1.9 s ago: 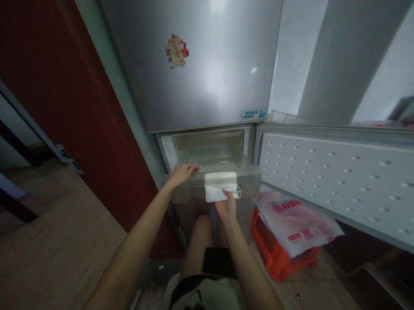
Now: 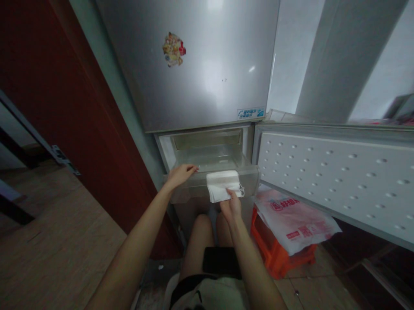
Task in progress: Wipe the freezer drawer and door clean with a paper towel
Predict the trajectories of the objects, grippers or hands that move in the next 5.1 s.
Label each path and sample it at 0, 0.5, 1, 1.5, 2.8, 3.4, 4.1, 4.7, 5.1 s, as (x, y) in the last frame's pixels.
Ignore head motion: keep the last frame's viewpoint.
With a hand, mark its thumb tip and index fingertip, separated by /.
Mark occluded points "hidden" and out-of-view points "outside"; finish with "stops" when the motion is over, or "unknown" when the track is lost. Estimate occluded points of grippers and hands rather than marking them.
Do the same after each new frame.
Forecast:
folded white paper towel: (223, 186) (201, 188) (218, 187) (200, 187) (198, 197) (223, 186) (226, 197) (226, 201) (224, 191)
right hand: (225, 189)/(227, 180) (203, 191)/(206, 183) (220, 190)/(222, 181) (201, 190)/(203, 183) (201, 198)/(204, 192) (225, 188)/(227, 182) (230, 199)/(231, 192) (228, 205)/(231, 196) (225, 191)/(229, 185)

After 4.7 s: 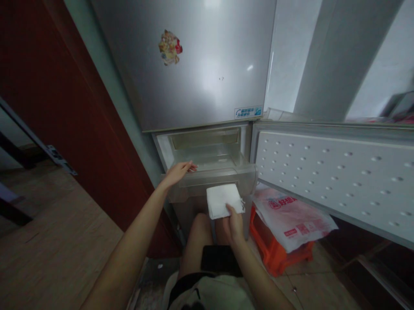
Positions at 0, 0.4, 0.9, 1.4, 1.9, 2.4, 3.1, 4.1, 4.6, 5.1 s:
folded white paper towel: (224, 201) (222, 191) (198, 187) (221, 192) (219, 201) (213, 191) (202, 188) (198, 187) (221, 185) (198, 190)
right hand: (226, 204)/(230, 195) (223, 191)/(227, 184) (199, 189)/(202, 184) (222, 197)/(225, 191) (217, 210)/(218, 202) (209, 197)/(206, 186) (198, 194)/(191, 184) (195, 195)/(186, 184) (220, 195)/(212, 180) (194, 197)/(187, 184)

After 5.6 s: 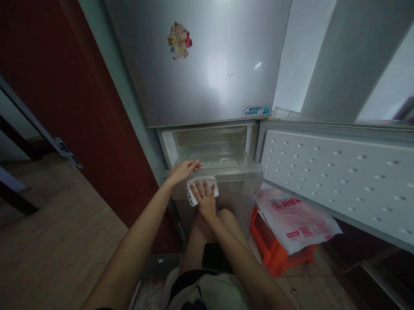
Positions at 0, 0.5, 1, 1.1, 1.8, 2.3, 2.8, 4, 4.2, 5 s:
folded white paper towel: (202, 190) (207, 200) (225, 191) (225, 190) (214, 189) (221, 192) (208, 193) (219, 193) (224, 192) (214, 194)
right hand: (197, 196)/(191, 186) (205, 207)/(196, 198) (222, 199)/(220, 186) (220, 197)/(220, 184) (209, 195)/(202, 186) (219, 199)/(214, 185) (205, 198)/(197, 190) (216, 199)/(210, 187) (220, 200)/(216, 186) (211, 202)/(203, 194)

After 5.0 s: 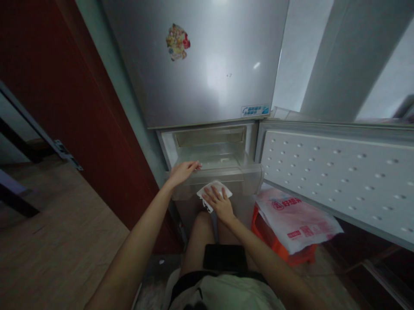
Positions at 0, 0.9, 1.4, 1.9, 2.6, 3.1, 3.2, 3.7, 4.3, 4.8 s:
folded white paper towel: (214, 195) (228, 202) (223, 195) (223, 195) (224, 197) (225, 191) (226, 191) (229, 194) (231, 189) (226, 197)
left hand: (199, 162)/(200, 167) (193, 160)/(196, 157) unknown
right hand: (211, 203)/(203, 195) (229, 216)/(219, 196) (216, 204)/(213, 188) (226, 210)/(224, 195) (231, 200)/(229, 200) (236, 195)/(232, 199) (245, 189)/(240, 195) (250, 166)/(244, 165) stops

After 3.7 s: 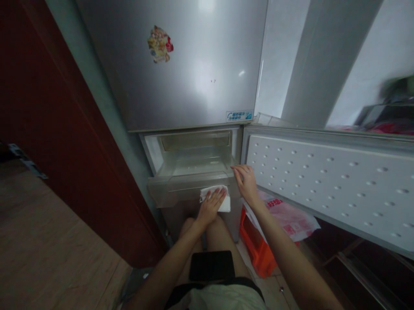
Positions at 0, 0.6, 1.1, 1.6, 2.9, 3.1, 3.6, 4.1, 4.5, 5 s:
folded white paper towel: (215, 199) (218, 193) (213, 202) (188, 205) (184, 197) (185, 195) (184, 199) (185, 206) (188, 193) (185, 197)
left hand: (216, 204)/(225, 194) (216, 199)/(226, 188) (215, 206)/(223, 199) (188, 210)/(197, 201) (181, 206)/(193, 193) (180, 204)/(193, 190) (180, 208)/(192, 195) (180, 212)/(193, 200) (183, 202)/(197, 189) (181, 206)/(194, 195)

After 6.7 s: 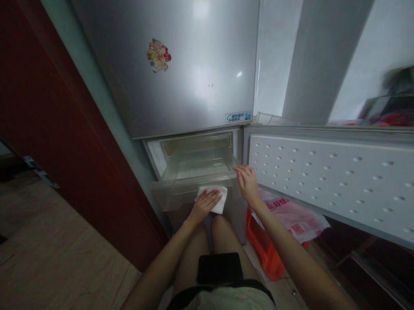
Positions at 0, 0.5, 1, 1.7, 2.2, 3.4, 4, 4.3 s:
folded white paper towel: (212, 199) (190, 195) (193, 204) (207, 195) (192, 200) (197, 206) (193, 205) (193, 203)
left hand: (212, 203)/(222, 196) (187, 203)/(199, 191) (191, 213)/(201, 199) (206, 203)/(217, 191) (191, 207)/(202, 197) (196, 210)/(206, 201) (193, 210)/(201, 201) (191, 207)/(197, 200)

